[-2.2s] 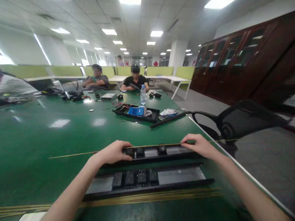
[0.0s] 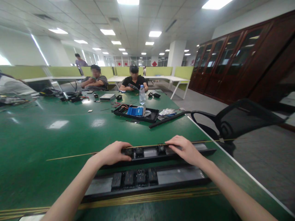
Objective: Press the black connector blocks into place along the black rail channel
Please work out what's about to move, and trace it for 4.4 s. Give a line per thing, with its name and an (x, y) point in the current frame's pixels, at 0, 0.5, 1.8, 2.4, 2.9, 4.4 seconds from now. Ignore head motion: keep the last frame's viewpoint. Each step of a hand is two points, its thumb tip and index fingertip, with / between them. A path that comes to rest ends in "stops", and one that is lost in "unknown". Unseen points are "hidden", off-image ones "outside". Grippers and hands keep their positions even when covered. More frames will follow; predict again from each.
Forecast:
right hand: (170, 146)/(165, 144) (171, 145)/(166, 145) (182, 143)/(180, 144) (191, 143)/(189, 144) (202, 143)/(199, 142) (178, 140)/(171, 131)

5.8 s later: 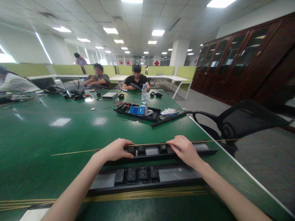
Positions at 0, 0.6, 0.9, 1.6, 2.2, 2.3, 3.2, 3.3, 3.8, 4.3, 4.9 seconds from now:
right hand: (171, 144)/(167, 144) (171, 145)/(165, 144) (170, 145)/(167, 145) (172, 144)/(170, 144) (177, 144)/(175, 145) (177, 144)/(175, 145) (181, 144)/(179, 144) (181, 144)/(180, 145) (184, 143)/(184, 144) (189, 142)/(189, 144) (191, 143)/(191, 143)

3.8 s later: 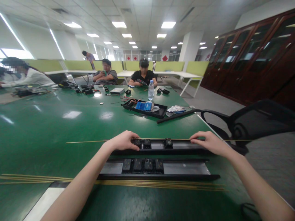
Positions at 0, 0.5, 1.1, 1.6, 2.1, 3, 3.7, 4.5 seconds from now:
right hand: (191, 140)/(190, 141) (196, 140)/(195, 141) (198, 140)/(197, 141) (201, 140)/(201, 141) (205, 140)/(204, 140) (217, 142)/(213, 140) (214, 141)/(212, 141) (212, 140)/(211, 141)

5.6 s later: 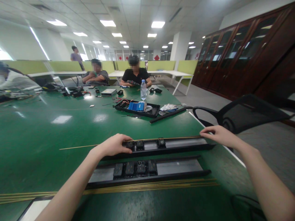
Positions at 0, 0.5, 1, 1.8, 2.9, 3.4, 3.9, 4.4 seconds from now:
right hand: (201, 134)/(200, 135) (179, 137)/(173, 133) (171, 142)/(164, 137) (170, 141)/(160, 138) (169, 140)/(161, 138) stops

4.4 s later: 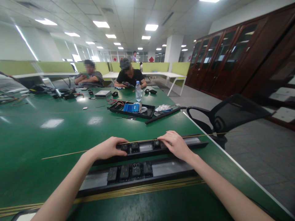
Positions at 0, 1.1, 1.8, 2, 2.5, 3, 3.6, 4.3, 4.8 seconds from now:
right hand: (163, 140)/(158, 140) (172, 139)/(168, 139) (175, 138)/(171, 139) (175, 138)/(172, 139) (178, 138)/(175, 139) (181, 138)/(179, 138) (184, 138)/(181, 138) (189, 137)/(187, 138) (192, 132)/(189, 131)

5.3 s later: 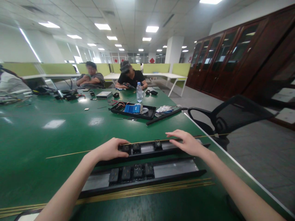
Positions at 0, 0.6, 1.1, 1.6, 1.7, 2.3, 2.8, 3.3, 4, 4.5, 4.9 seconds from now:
right hand: (172, 140)/(166, 135) (167, 141)/(160, 138) (168, 143)/(158, 140) (166, 143)/(157, 140) (166, 143)/(157, 140) (167, 143)/(157, 140) (168, 143)/(157, 140) (168, 143)/(158, 140) (170, 141)/(163, 140) (173, 140)/(168, 140) (177, 139)/(173, 141)

